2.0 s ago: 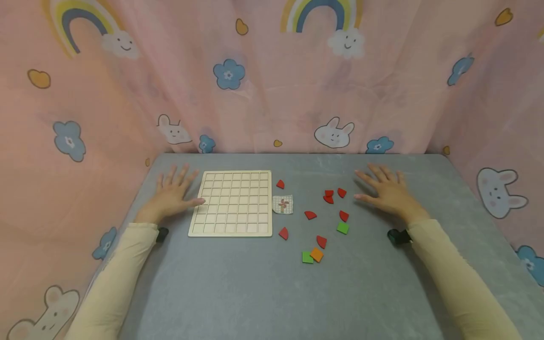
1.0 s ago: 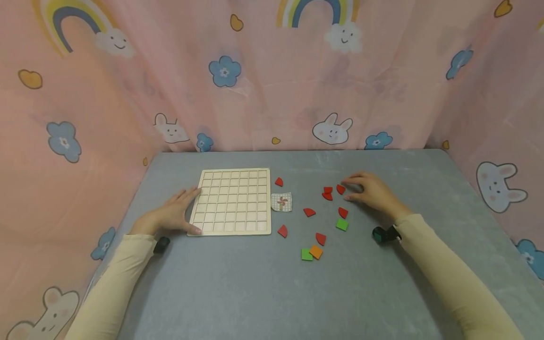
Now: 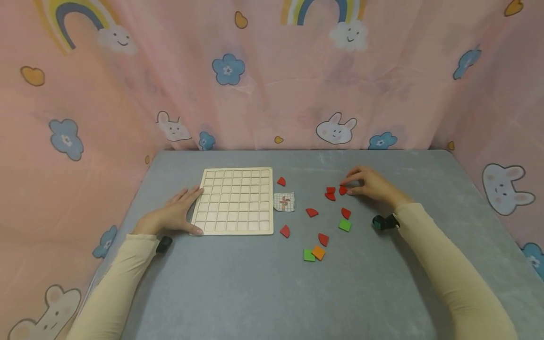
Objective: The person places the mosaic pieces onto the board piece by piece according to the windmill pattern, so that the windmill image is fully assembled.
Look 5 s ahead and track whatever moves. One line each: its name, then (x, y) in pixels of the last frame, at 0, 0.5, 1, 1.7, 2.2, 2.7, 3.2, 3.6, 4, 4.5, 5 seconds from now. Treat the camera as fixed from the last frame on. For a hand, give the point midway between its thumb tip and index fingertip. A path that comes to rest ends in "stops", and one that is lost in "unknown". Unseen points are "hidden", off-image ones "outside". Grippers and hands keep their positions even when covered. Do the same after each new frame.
red quarter-circle mosaic piece: (343, 190) (344, 190) (344, 187) (323, 182) (298, 182) (279, 185) (267, 185) (259, 184) (252, 182) (240, 178) (238, 181)
right hand: (351, 188) (353, 190) (354, 189) (332, 184) (308, 184) (290, 187) (276, 186) (268, 184) (261, 183) (250, 181) (247, 182)

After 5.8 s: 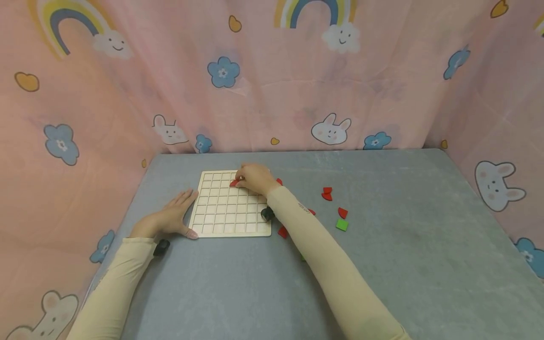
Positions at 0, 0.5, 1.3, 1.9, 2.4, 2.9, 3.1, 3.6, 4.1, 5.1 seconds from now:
right hand: (243, 184) (243, 183) (256, 180) (294, 184) (287, 181) (285, 182) (285, 182) (284, 182) (284, 184) (282, 180)

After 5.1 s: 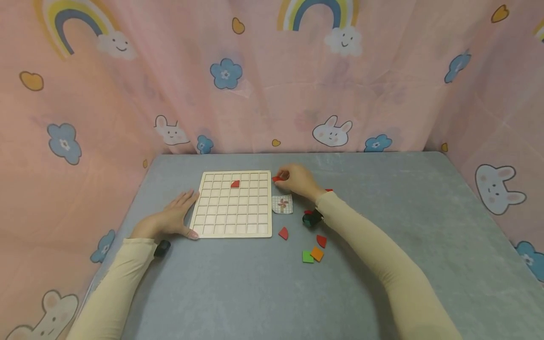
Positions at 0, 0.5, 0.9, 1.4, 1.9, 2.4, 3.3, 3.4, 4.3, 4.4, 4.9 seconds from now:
red quarter-circle mosaic piece: (277, 178) (263, 183) (258, 195) (257, 197) (258, 196) (257, 194) (246, 190) (244, 190) (236, 190) stops
right hand: (283, 181) (271, 184) (265, 194) (264, 195) (265, 198) (266, 198) (256, 191) (253, 190) (246, 191) stops

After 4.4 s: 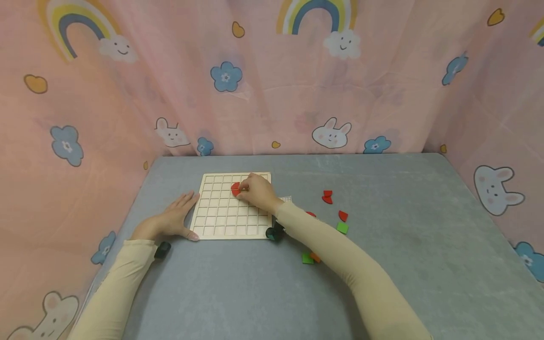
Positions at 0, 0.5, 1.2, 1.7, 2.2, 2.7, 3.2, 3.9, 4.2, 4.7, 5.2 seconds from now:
right hand: (246, 193) (245, 193) (244, 192) (245, 193) (249, 190) (292, 186) (320, 195) (316, 216) stops

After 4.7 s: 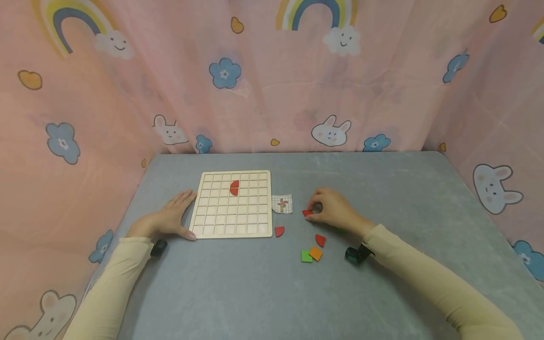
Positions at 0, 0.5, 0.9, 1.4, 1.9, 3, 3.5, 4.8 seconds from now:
red quarter-circle mosaic piece: (307, 212) (305, 211) (303, 210) (299, 203) (295, 194) (261, 185) (249, 189) (244, 192)
right hand: (315, 216) (312, 214) (310, 211) (306, 204) (301, 195) (269, 186) (256, 189) (256, 187)

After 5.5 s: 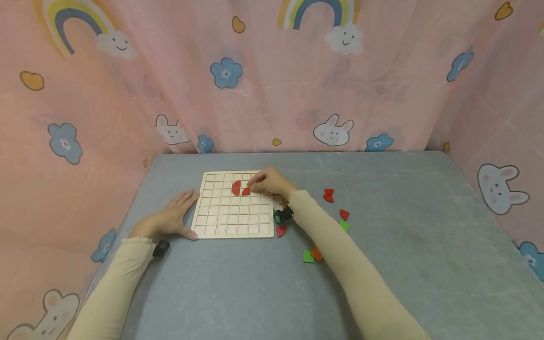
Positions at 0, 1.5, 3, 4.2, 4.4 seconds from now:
right hand: (257, 187) (257, 188) (259, 183) (331, 189) (336, 196)

